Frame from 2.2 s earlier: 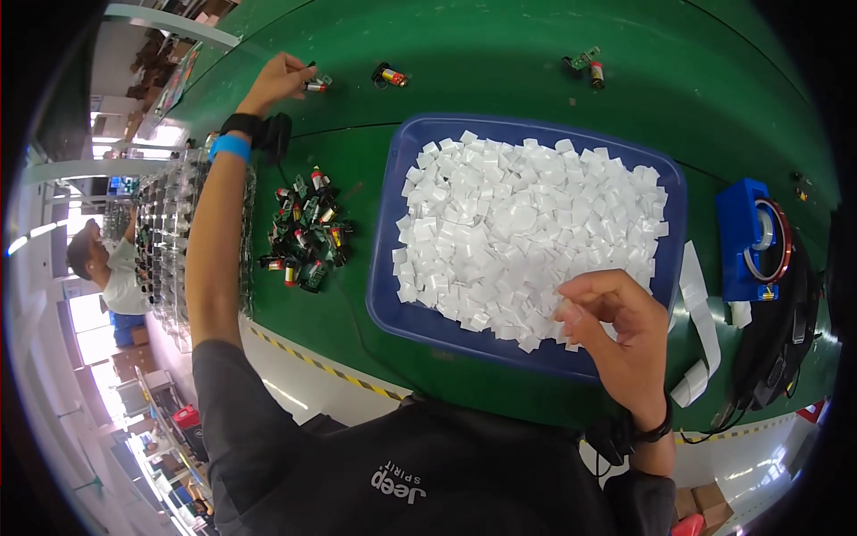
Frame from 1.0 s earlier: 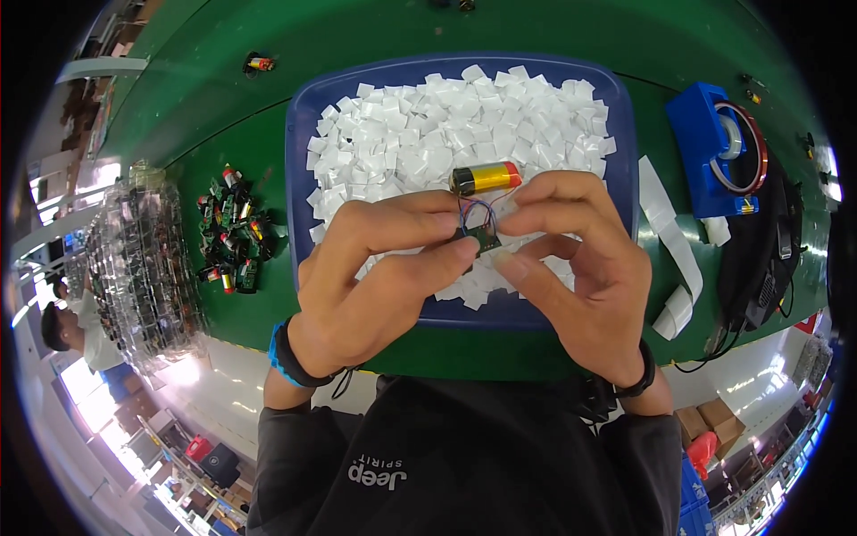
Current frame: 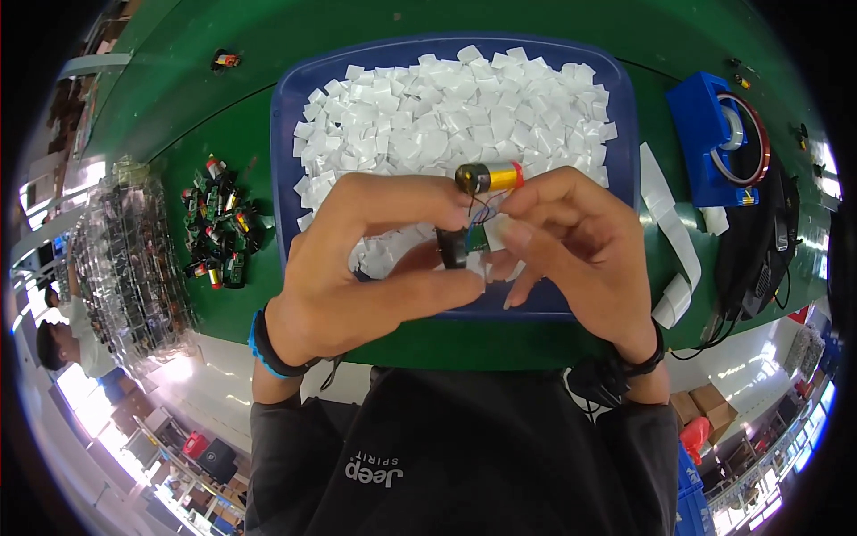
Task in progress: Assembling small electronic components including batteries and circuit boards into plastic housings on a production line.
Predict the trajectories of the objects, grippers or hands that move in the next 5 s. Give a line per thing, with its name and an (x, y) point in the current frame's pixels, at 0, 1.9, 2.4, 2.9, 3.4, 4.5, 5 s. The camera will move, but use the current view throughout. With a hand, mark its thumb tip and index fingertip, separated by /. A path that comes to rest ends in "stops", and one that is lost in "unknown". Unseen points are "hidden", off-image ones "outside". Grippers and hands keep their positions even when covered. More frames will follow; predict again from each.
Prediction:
battery and circuit board assembly: (479, 214) (480, 229) (478, 213) (462, 227) (465, 235) (457, 253) (476, 267)
left hand: (464, 274)/(459, 203) (464, 257)/(489, 211) (466, 238)/(468, 166) (452, 248)/(459, 183) (454, 262)/(455, 200) (471, 277)/(461, 246) (485, 300)/(471, 263)
right hand: (513, 237)/(510, 203) (521, 249)/(524, 234) (525, 247)/(541, 220) (492, 270)/(513, 231) (494, 258)/(505, 228) (500, 281)/(498, 227) (508, 252)/(500, 237)

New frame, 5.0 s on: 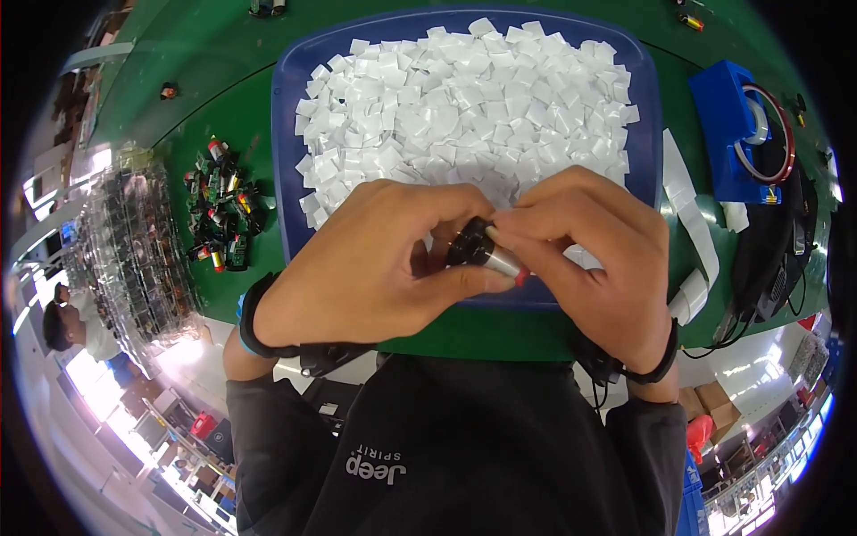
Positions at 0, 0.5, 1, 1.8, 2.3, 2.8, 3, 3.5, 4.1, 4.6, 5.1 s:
battery and circuit board assembly: (485, 251) outside stops
battery and circuit board assembly: (268, 7) (268, 7) (266, 26) (490, 182) (491, 191) (507, 212) (488, 227) (474, 224) (478, 226) (488, 226) (282, 15)
small white adhesive pad: hidden (540, 177) (497, 204) (496, 213) (505, 218) hidden hidden hidden hidden hidden hidden
left hand: (493, 286)/(480, 247) outside (281, 42)/(266, 19) (456, 212)/(470, 203) (466, 239)/(471, 190) (464, 238)/(480, 200) (468, 222)/(494, 196) (468, 252)/(483, 199) (470, 251)/(479, 182) (474, 244)/(490, 183) outside
right hand: (520, 236)/(511, 219) (547, 196)/(555, 133) (514, 222)/(505, 185) (511, 222)/(525, 201) (544, 201)/(556, 185) (535, 228)/(550, 184) (517, 246)/(538, 236) (523, 230)/(524, 226) (503, 269)/(526, 232) (521, 243)/(524, 226) (526, 248)/(515, 212)

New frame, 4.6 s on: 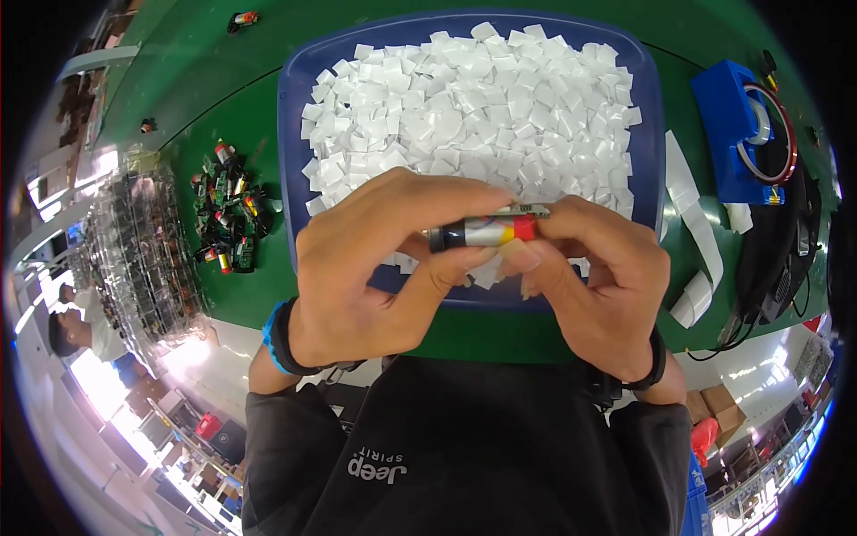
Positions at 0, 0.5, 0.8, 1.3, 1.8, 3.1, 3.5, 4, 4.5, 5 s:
battery and circuit board assembly: (485, 229) (281, 22) (206, 70) stops
battery and circuit board assembly: hidden hidden hidden (254, 180) (490, 230) (466, 147) (506, 201) (481, 205) (487, 195) (484, 176)
left hand: (471, 247)/(485, 187) (286, 4)/(278, 3) (220, 153)/(222, 122) (246, 184)/(248, 175) (442, 202)/(471, 216) (460, 210)/(465, 162) (471, 239)/(486, 191) (471, 221)/(502, 173) (480, 241)/(503, 173) (485, 222)/(480, 156)
right hand: (518, 246)/(521, 229) (523, 251)/(512, 215) (521, 260)/(514, 232) (494, 282)/(489, 244) (510, 255)/(514, 188) (590, 182)/(593, 164) (552, 224)/(559, 183) (523, 232)/(539, 227) (539, 214)/(540, 201) (543, 220)/(566, 158)

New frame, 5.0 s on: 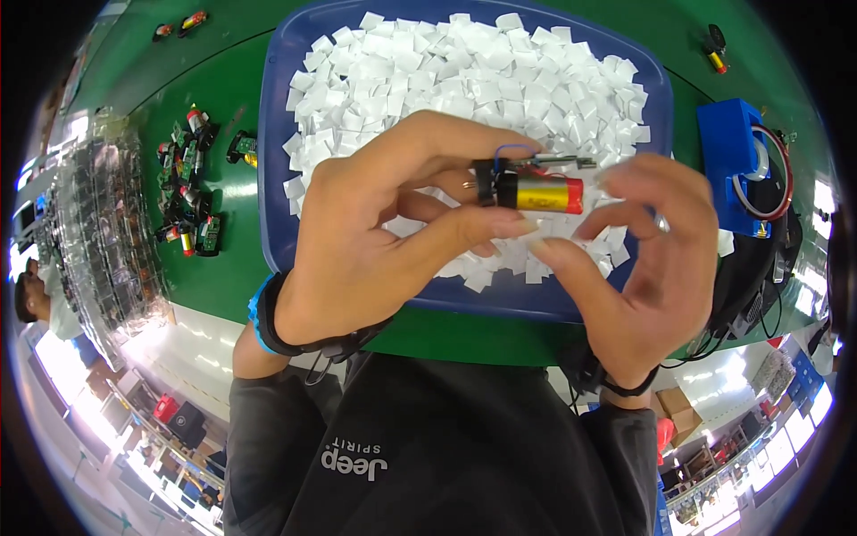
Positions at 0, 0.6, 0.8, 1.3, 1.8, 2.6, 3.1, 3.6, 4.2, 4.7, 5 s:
battery and circuit board assembly: (530, 184) (517, 209) (514, 209) (513, 217) (518, 220) (230, 10) (218, 12) (189, 18) stops
battery and circuit board assembly: outside outside outside outside outside outside outside (497, 194) (515, 191) (520, 208) (522, 209)
left hand: (502, 227)/(507, 155) (513, 262)/(495, 161) (500, 244)/(501, 155) (490, 253)/(496, 166) (493, 239)/(512, 180) outside outside (465, 157)/(481, 118) (479, 217)/(501, 116) (448, 197)/(500, 133) (446, 209)/(486, 172)
right hand: (562, 231)/(607, 176) (538, 259)/(576, 197) (520, 271)/(546, 217) (525, 262)/(558, 210) (522, 267)/(552, 227) (494, 266)/(533, 186) (502, 260)/(534, 198) (530, 246)/(570, 196) (530, 243)/(569, 206) (534, 269)/(592, 205) (561, 244)/(623, 143)

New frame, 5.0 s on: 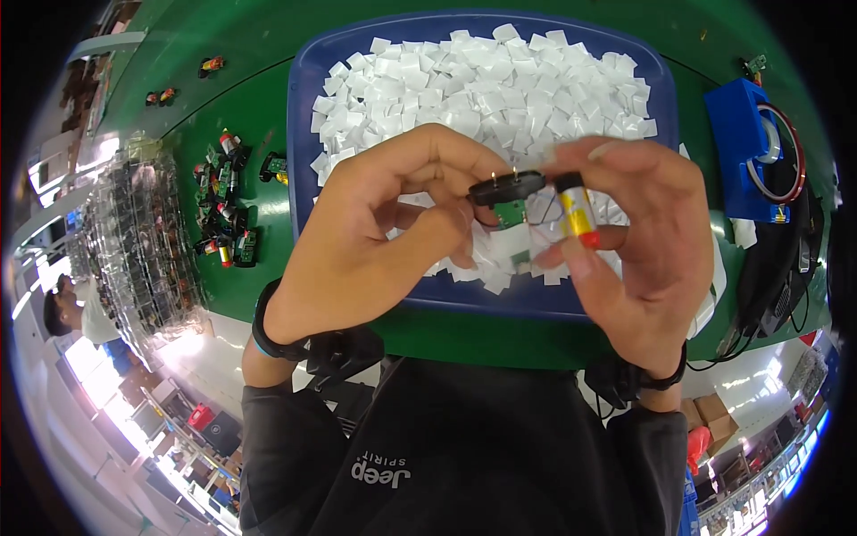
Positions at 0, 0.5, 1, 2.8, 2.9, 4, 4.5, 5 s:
battery and circuit board assembly: (533, 212) (496, 171) (532, 181) (515, 213) (513, 213) (510, 203) (510, 201) (518, 203)
left hand: (455, 214)/(491, 178) (460, 182)/(479, 132) (488, 205)/(503, 162) (481, 216)/(501, 191) (482, 223)/(505, 189) (493, 227)/(502, 159) (490, 227)/(494, 155) (498, 239)/(503, 171)
right hand: (564, 240)/(614, 136) (541, 231)/(579, 148) (549, 235)/(563, 181) (535, 263)/(559, 231) (534, 261)/(556, 231) (537, 261)/(574, 198) (536, 248)/(551, 207) (551, 225)/(534, 207)

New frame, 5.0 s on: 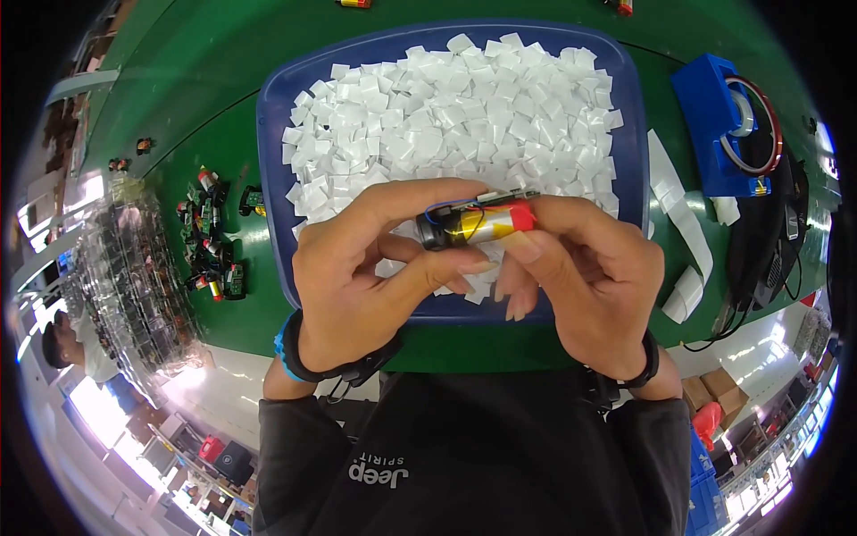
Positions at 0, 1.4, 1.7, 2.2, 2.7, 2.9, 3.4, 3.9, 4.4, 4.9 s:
battery and circuit board assembly: (477, 220) (441, 276) (274, 26) (239, 43) (207, 62) stops
battery and circuit board assembly: (354, 3) hidden hidden (295, 16) (452, 225) (460, 214) (484, 216) (457, 215) (459, 237) (453, 247)
left hand: (466, 253)/(463, 187) (462, 284)/(480, 271) (270, 40)/(302, 59) (285, 1)/(267, 5) (408, 248)/(441, 193) (405, 262)/(446, 239) (452, 304)/(442, 238) (455, 274)/(439, 218) (453, 252)/(447, 218) (436, 237)/(446, 224)
right hand: (515, 236)/(498, 219) (480, 329)/(468, 244) (485, 291)/(485, 196) (489, 276)/(483, 248) (498, 268)/(494, 224) (500, 265)/(493, 217) (507, 242)/(511, 221) (512, 243)/(507, 211) (506, 262)/(507, 215) (501, 258)/(492, 239)

